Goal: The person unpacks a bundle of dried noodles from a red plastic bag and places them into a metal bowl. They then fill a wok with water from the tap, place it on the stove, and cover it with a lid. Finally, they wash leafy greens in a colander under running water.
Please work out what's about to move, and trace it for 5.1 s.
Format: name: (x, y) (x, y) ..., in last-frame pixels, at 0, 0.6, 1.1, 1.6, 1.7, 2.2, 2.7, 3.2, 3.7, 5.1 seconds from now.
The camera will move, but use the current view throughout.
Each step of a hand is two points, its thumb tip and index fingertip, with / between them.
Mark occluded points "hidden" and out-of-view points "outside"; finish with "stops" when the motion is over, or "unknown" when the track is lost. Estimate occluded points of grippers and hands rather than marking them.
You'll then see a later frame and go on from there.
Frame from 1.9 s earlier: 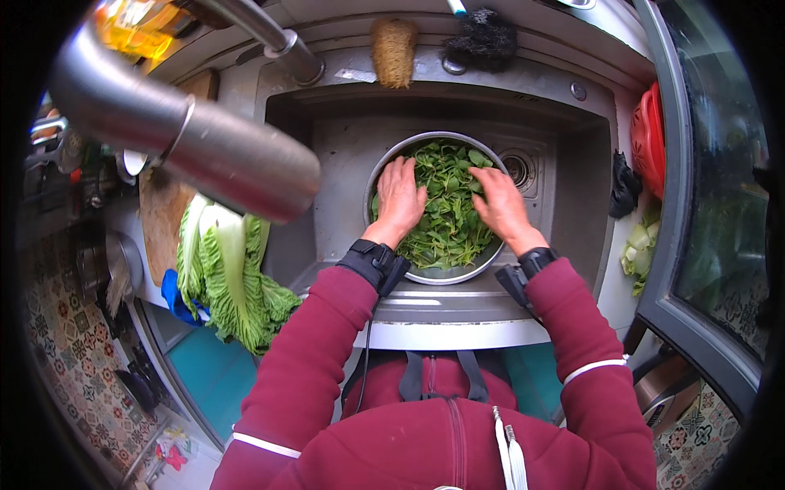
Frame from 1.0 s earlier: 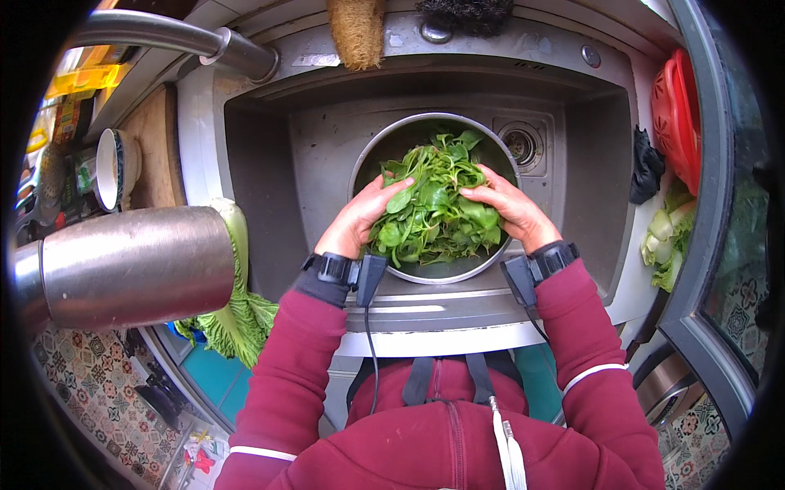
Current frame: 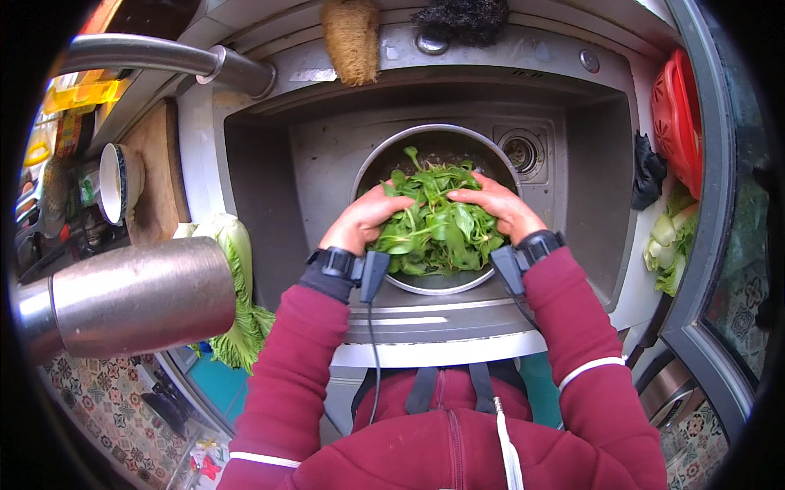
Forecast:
left hand: (420, 197)/(427, 187) (419, 200)/(396, 171) (420, 198)/(413, 184) (424, 172)/(430, 159) (438, 162)/(443, 155) (434, 170)/(435, 170) (425, 181)/(434, 176) (431, 197)/(431, 188) (428, 202)/(428, 196) (425, 180)/(426, 163)
right hand: (453, 194)/(455, 178) (448, 194)/(453, 156) (440, 192)/(452, 168) (463, 174)/(465, 157) (457, 171)/(458, 158) (452, 181)/(452, 164) (449, 192)/(449, 186) (445, 202)/(447, 187) (460, 184)/(464, 179) (439, 194)/(439, 166)

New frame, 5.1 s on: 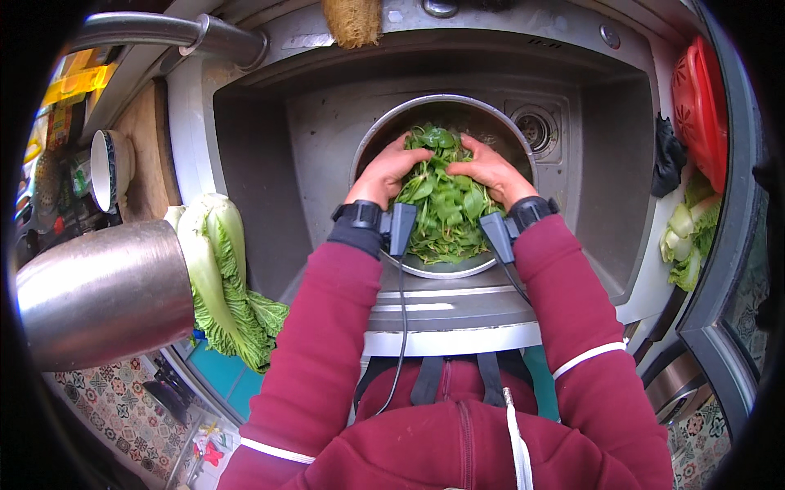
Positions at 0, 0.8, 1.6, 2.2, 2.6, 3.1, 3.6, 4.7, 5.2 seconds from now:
red plastic bowl with a peeled potato: hidden hidden hidden hidden hidden (734, 130) (734, 130) (719, 123) hidden
left hand: (431, 154)/(432, 136) (425, 161)/(416, 136) (409, 178)/(408, 142) (415, 187)/(405, 147) (414, 187)/(417, 153) (406, 197)/(410, 188) (416, 195)/(417, 183) (450, 241)/(445, 223) (368, 170)/(349, 148)
right hand: (447, 170)/(446, 140) (454, 162)/(455, 148) (454, 171)/(456, 134) (475, 162)/(476, 134) (456, 186)/(455, 153) (494, 199)/(481, 177) (618, 264)/(613, 256) (699, 119)/(700, 124) (756, 266)/(760, 251)

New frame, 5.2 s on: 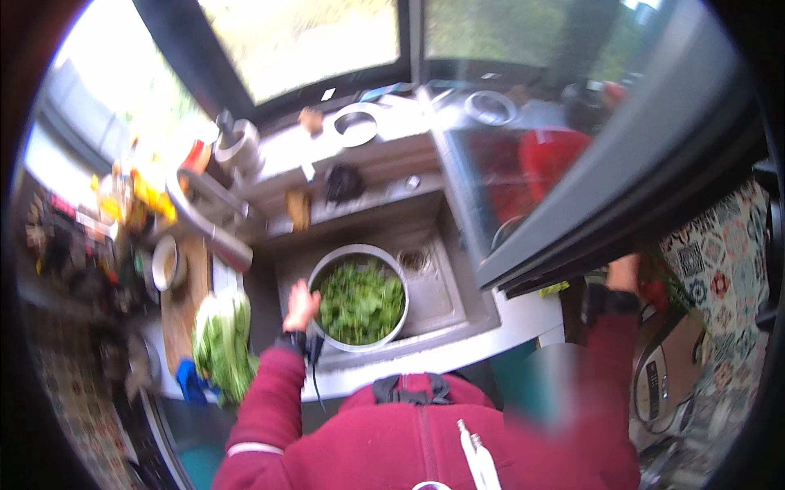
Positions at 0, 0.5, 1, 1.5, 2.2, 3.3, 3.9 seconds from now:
leafy greens: (359, 301) (359, 301) (359, 301) (359, 301) (359, 301) (339, 306) (350, 307)
round metal basin: (358, 298) (363, 303) (338, 299) (347, 306) (355, 308) (340, 303) (340, 303)
red plastic bowl with a peeled potato: (558, 165) (555, 359) (602, 338) (593, 333) (582, 332) stops
pinkish-red plastic colander: (505, 198) (505, 198) (505, 198) (505, 198) (532, 183) (419, 272) (426, 259)
left hand: (318, 296)/(307, 285) (316, 308)/(312, 302) (299, 312)/(299, 306) (303, 318)/(297, 314) (306, 324)/(300, 317) (359, 320)/(364, 297) (333, 288)/(319, 277)
right hand: (609, 217)/(613, 205) (591, 393)/(603, 380) (597, 378)/(604, 376) (604, 296)/(609, 286) (587, 192)/(591, 185) (464, 311)/(469, 302) (454, 287)/(473, 280)

